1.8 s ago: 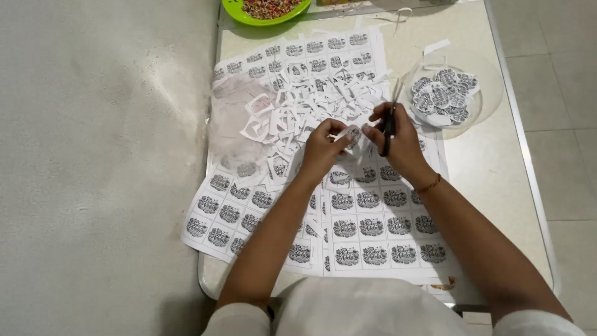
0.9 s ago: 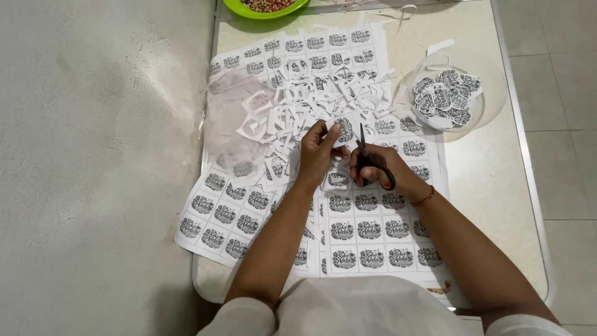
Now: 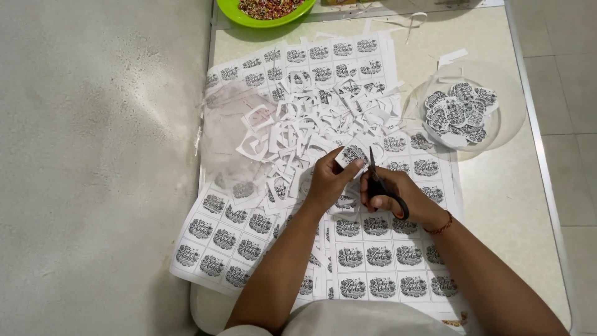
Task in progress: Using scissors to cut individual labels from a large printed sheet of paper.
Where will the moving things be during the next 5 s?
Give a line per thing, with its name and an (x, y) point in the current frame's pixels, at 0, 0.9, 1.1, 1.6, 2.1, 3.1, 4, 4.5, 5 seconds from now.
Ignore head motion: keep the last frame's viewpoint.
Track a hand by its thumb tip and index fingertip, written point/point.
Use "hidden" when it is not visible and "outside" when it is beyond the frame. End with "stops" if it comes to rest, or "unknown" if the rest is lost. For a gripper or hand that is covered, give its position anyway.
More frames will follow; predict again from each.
black-handled scissors: (376, 183) (378, 182) (378, 181) (377, 182) (376, 181) (362, 145) (364, 142) (354, 140) (352, 142)
small printed paper label: (353, 156) (354, 157) (353, 157) (354, 157) (353, 156) (340, 119) (341, 118) (331, 119) (329, 120)
left hand: (357, 168)/(354, 162) (357, 171)/(359, 160) (358, 171)/(359, 159) (361, 168)/(361, 159) (358, 164)/(357, 154) (348, 123)/(348, 133) (348, 126)/(349, 135) (335, 127)/(337, 127) (338, 125)/(333, 111)
right hand: (365, 201)/(360, 193) (365, 205)/(363, 194) (365, 204)/(365, 194) (364, 205)/(365, 193) (362, 202)/(363, 190) (348, 163)/(351, 158) (350, 160)/(351, 153) (340, 158)/(343, 153) (335, 158)/(342, 153)

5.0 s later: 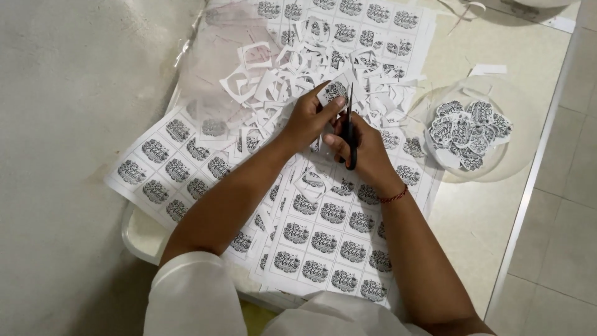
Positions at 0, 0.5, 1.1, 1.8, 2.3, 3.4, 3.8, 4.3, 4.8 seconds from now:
black-handled scissors: (349, 126) (351, 128) (352, 131) (355, 136) stops
left hand: (342, 101)/(344, 83) (339, 109)/(341, 108) (340, 107)/(341, 111) (342, 112)/(342, 114) (351, 110)/(350, 112) (348, 105)/(348, 107) stops
right hand: (325, 135)/(335, 134) (328, 141)/(336, 137) (333, 143)/(337, 137) stops

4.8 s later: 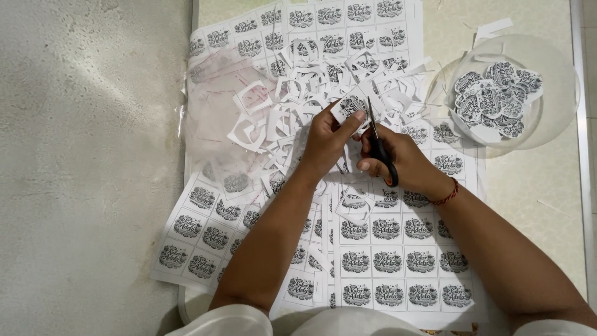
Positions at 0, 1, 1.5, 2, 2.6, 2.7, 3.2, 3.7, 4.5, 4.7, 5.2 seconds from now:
left hand: (356, 120)/(357, 121) (350, 114)/(349, 123) (353, 115)/(353, 123) (354, 112)/(357, 120) (357, 108)/(358, 119) (357, 108)/(359, 118) (356, 104)/(356, 118) (351, 111)/(353, 122) (352, 119)/(352, 129) stops

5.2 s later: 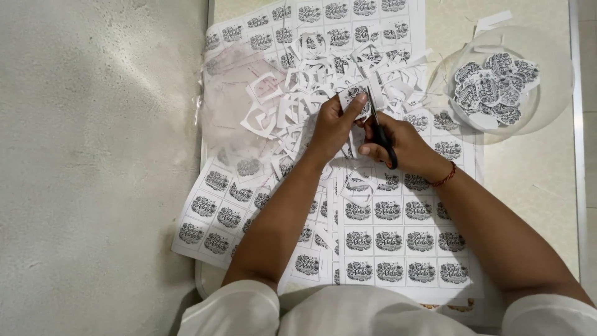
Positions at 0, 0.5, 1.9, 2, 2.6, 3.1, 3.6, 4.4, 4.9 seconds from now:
left hand: (358, 103)/(358, 114) (357, 102)/(357, 113) (357, 92)/(359, 104) (354, 89)/(358, 101) (362, 91)/(365, 100) (360, 91)/(362, 100) (359, 92)/(360, 92) (360, 92)/(361, 96) (363, 95)/(362, 103)

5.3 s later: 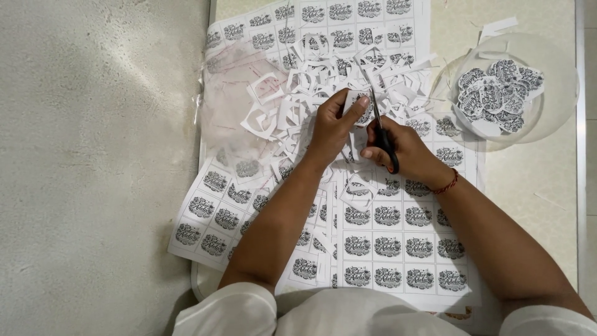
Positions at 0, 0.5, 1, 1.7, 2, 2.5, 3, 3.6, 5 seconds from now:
small printed paper label: (360, 106) (358, 103) (356, 100) (353, 96) (351, 95) (348, 93) (351, 98) stops
left hand: (365, 100)/(366, 104) (365, 96)/(364, 101) (365, 94)/(363, 101) (361, 91)/(359, 96) (359, 90)/(356, 95) (354, 89)/(352, 93) (359, 96)/(359, 104) (368, 98)/(364, 113) (360, 99)/(357, 109)

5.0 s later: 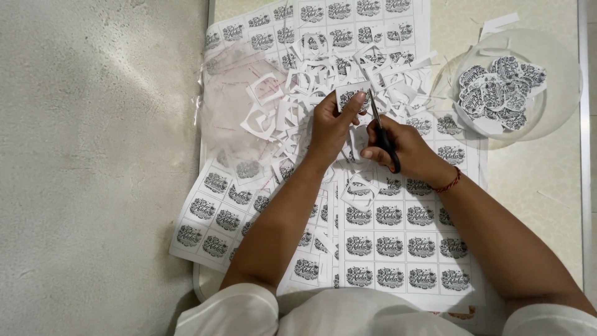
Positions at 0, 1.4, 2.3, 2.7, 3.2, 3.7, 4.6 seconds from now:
left hand: (358, 99)/(356, 108) (352, 92)/(354, 101) (359, 96)/(360, 103) (360, 96)/(360, 102) (359, 96)/(360, 103) (360, 97)/(360, 103) (351, 90)/(354, 97)

